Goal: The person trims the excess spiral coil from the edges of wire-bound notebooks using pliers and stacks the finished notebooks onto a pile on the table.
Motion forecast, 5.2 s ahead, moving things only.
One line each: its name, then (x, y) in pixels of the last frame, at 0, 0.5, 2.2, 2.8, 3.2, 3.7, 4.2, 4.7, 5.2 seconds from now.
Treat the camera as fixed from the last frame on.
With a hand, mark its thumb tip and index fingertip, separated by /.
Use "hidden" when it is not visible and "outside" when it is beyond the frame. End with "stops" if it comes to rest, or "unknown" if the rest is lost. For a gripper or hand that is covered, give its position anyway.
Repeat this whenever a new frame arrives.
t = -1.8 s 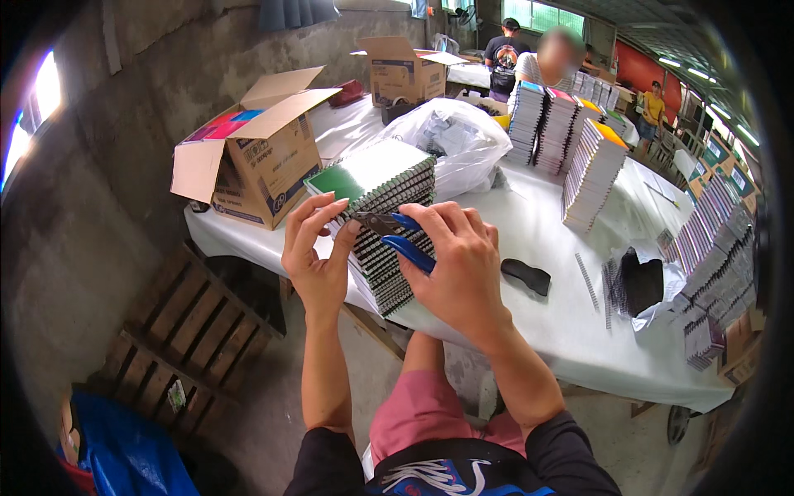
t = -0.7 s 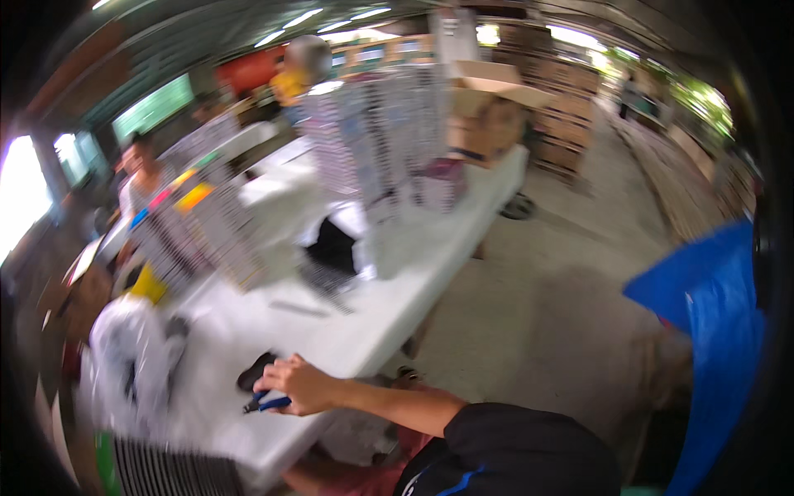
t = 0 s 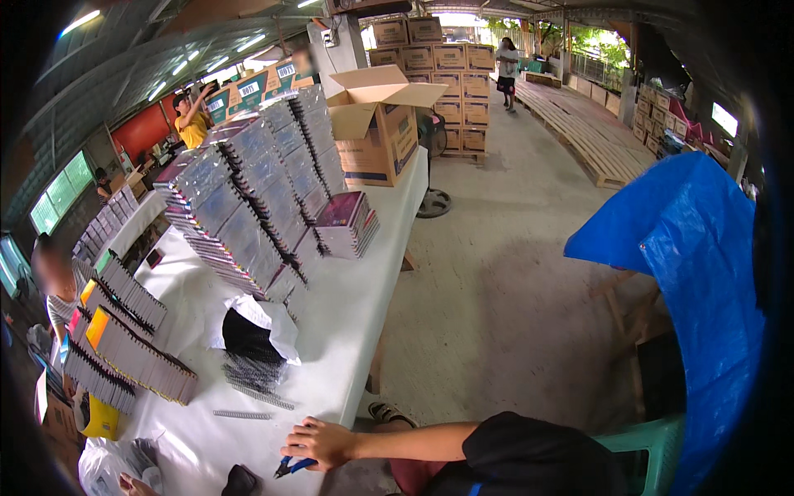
blue-handled cutting pliers: (294, 465) (301, 472) outside hidden hidden hidden hidden hidden hidden
left hand: (116, 470)/(120, 477) (106, 494)/outside unknown
right hand: (307, 466)/(283, 452) (309, 470)/(283, 458) outside unknown

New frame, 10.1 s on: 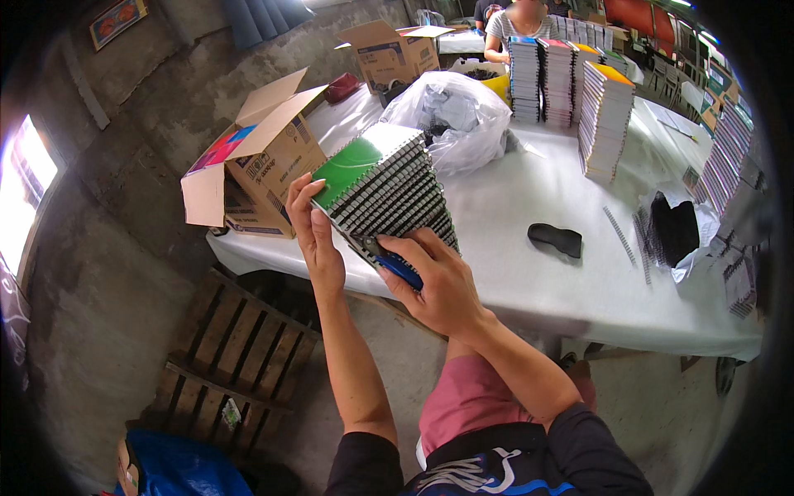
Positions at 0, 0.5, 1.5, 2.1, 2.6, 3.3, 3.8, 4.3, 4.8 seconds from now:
blue-handled cutting pliers: (393, 260) (419, 275) (394, 257) (390, 256) (398, 264) (404, 264) (396, 280) (400, 274) (399, 284)
left hand: (313, 211)/(318, 183) (372, 223)/(317, 181) (355, 233)/(312, 181) (356, 236)/(312, 183) (345, 229)/(312, 183) stops
right hand: (386, 277)/(386, 243) (411, 287)/(412, 253) (386, 271)/(388, 235) (386, 268)/(381, 257) (390, 279)/(393, 240) (396, 275)/(400, 243) (392, 274)/(385, 272) (394, 283)/(396, 251) (395, 281)/(389, 283)

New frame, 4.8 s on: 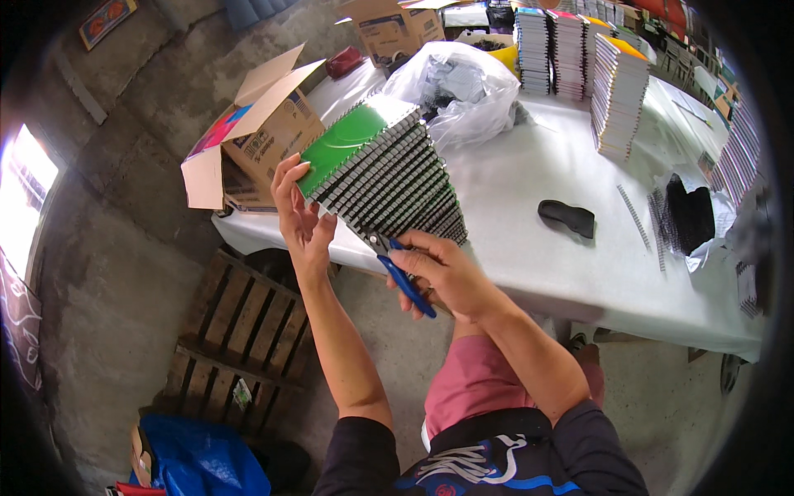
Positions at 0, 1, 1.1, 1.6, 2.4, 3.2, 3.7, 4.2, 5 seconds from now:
blue-handled cutting pliers: (398, 264) (411, 258) (407, 261) (414, 253) (411, 247) (403, 257) (412, 258) stops
right hand: (394, 261)/(388, 262) (398, 249)/(399, 257) (400, 248)/(397, 257) (408, 267)/(408, 229) (412, 258)/(401, 228) (398, 266)/(402, 242) (408, 269)/(413, 241) (405, 272)/(409, 246) (413, 270)/(410, 244)

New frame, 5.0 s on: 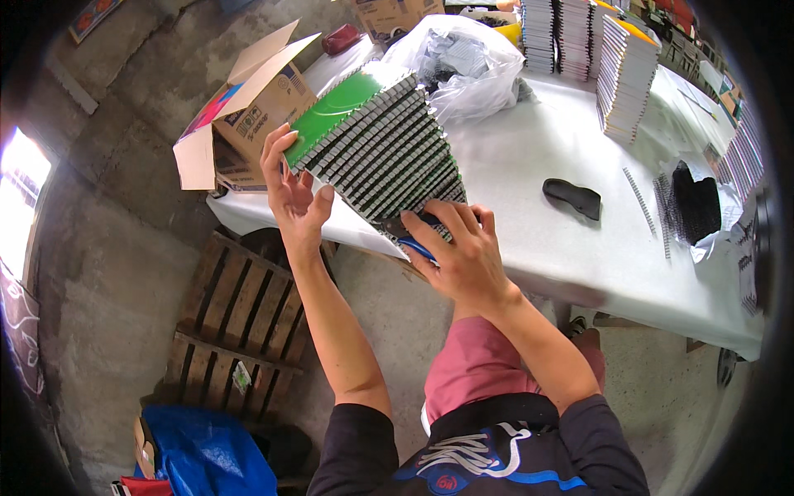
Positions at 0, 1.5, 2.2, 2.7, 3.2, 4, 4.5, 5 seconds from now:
blue-handled cutting pliers: (414, 237) (420, 259) (417, 251) (423, 258) (425, 254) (429, 259) stops
right hand: (413, 249)/(409, 221) (408, 260)/(410, 258) (411, 263)/(418, 232) (412, 264)/(420, 242) (416, 263)/(426, 231) (418, 266)/(426, 241) (411, 268)/(412, 256) (421, 265)/(429, 238)

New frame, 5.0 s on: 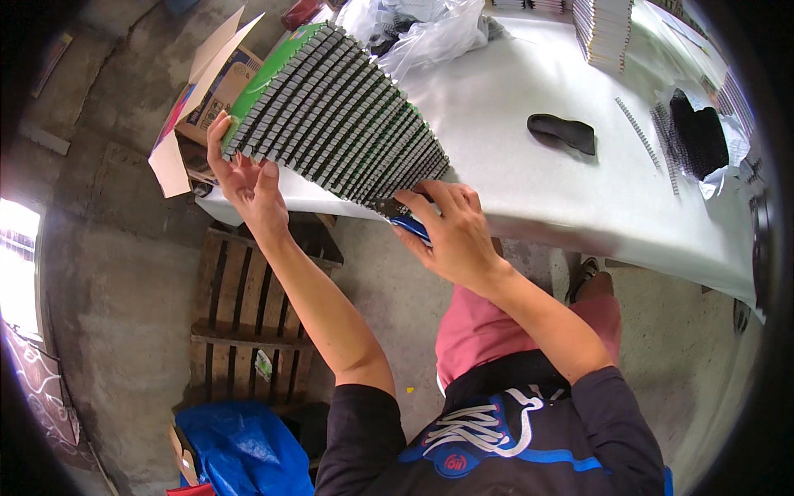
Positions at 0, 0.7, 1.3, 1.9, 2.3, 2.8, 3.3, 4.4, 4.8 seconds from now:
blue-handled cutting pliers: (408, 219) (401, 234) (407, 225) (415, 226) (408, 226) (418, 226) (413, 230) (422, 231) (418, 233)
right hand: (401, 227)/(404, 197) (388, 232)/(391, 225) (400, 231)/(402, 210) (408, 238)/(412, 208) (405, 235)/(406, 207) (407, 234)/(413, 209) (403, 235)/(408, 231) (416, 237)/(419, 210) (414, 238)/(417, 217)

